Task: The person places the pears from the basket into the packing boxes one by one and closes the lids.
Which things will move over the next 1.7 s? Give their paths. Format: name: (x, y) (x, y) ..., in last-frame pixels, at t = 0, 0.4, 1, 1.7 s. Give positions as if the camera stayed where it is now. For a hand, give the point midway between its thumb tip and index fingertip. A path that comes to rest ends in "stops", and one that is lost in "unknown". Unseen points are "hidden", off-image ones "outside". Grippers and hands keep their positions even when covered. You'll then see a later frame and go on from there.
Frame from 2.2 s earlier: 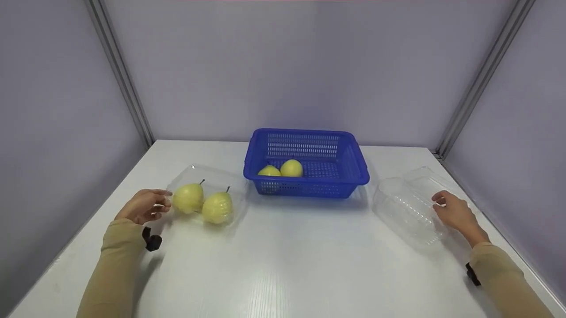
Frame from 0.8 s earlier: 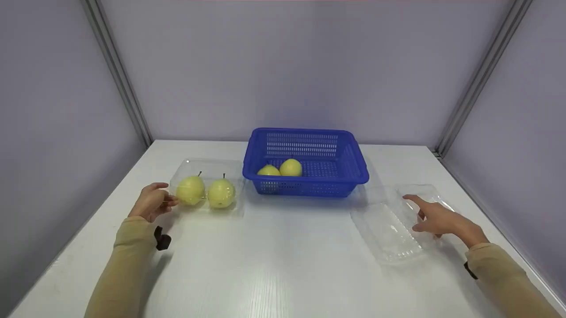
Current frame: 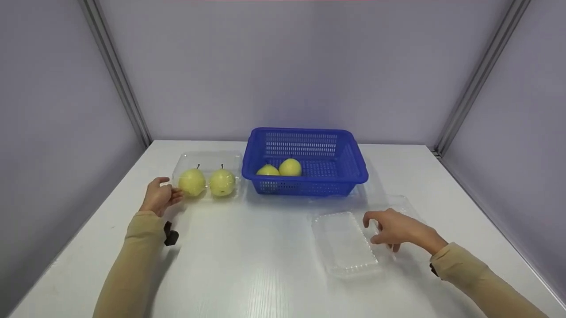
clear plastic clamshell box: (369, 237) (352, 235) (339, 233) (334, 231)
left hand: (167, 183) (172, 175) (220, 154) (273, 165)
right hand: (368, 235) (348, 233) (330, 230) (325, 227)

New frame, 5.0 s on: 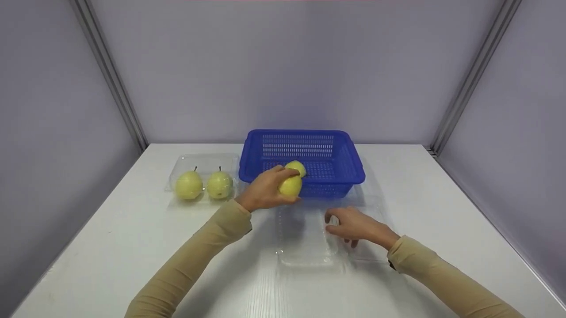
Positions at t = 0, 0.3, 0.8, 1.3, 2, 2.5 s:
yellow pear: (289, 185) (296, 208) (301, 240) (300, 246) (296, 243) (296, 243)
left hand: (298, 188) (305, 213) (314, 245) (315, 246) (309, 227) (297, 193)

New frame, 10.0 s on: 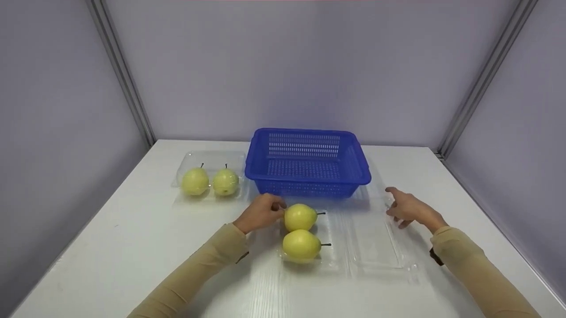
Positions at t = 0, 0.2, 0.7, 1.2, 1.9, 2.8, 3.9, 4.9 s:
clear plastic clamshell box: (343, 236) (344, 234) (343, 233) (336, 229) (321, 229) (322, 234) (321, 230) (313, 219)
yellow pear: (302, 246) (302, 246) (302, 246) (302, 246) (302, 246) (302, 246) (332, 248) (335, 228)
yellow pear: (301, 218) (301, 218) (301, 218) (301, 218) (301, 218) (301, 218) (306, 229) (302, 225)
left hand: (283, 212) (283, 212) (285, 213) (287, 210) (286, 207) (289, 199) (276, 214) (270, 217)
right hand: (384, 202) (390, 196) (388, 178) (360, 173) (306, 223) (298, 258) (321, 248) (349, 220)

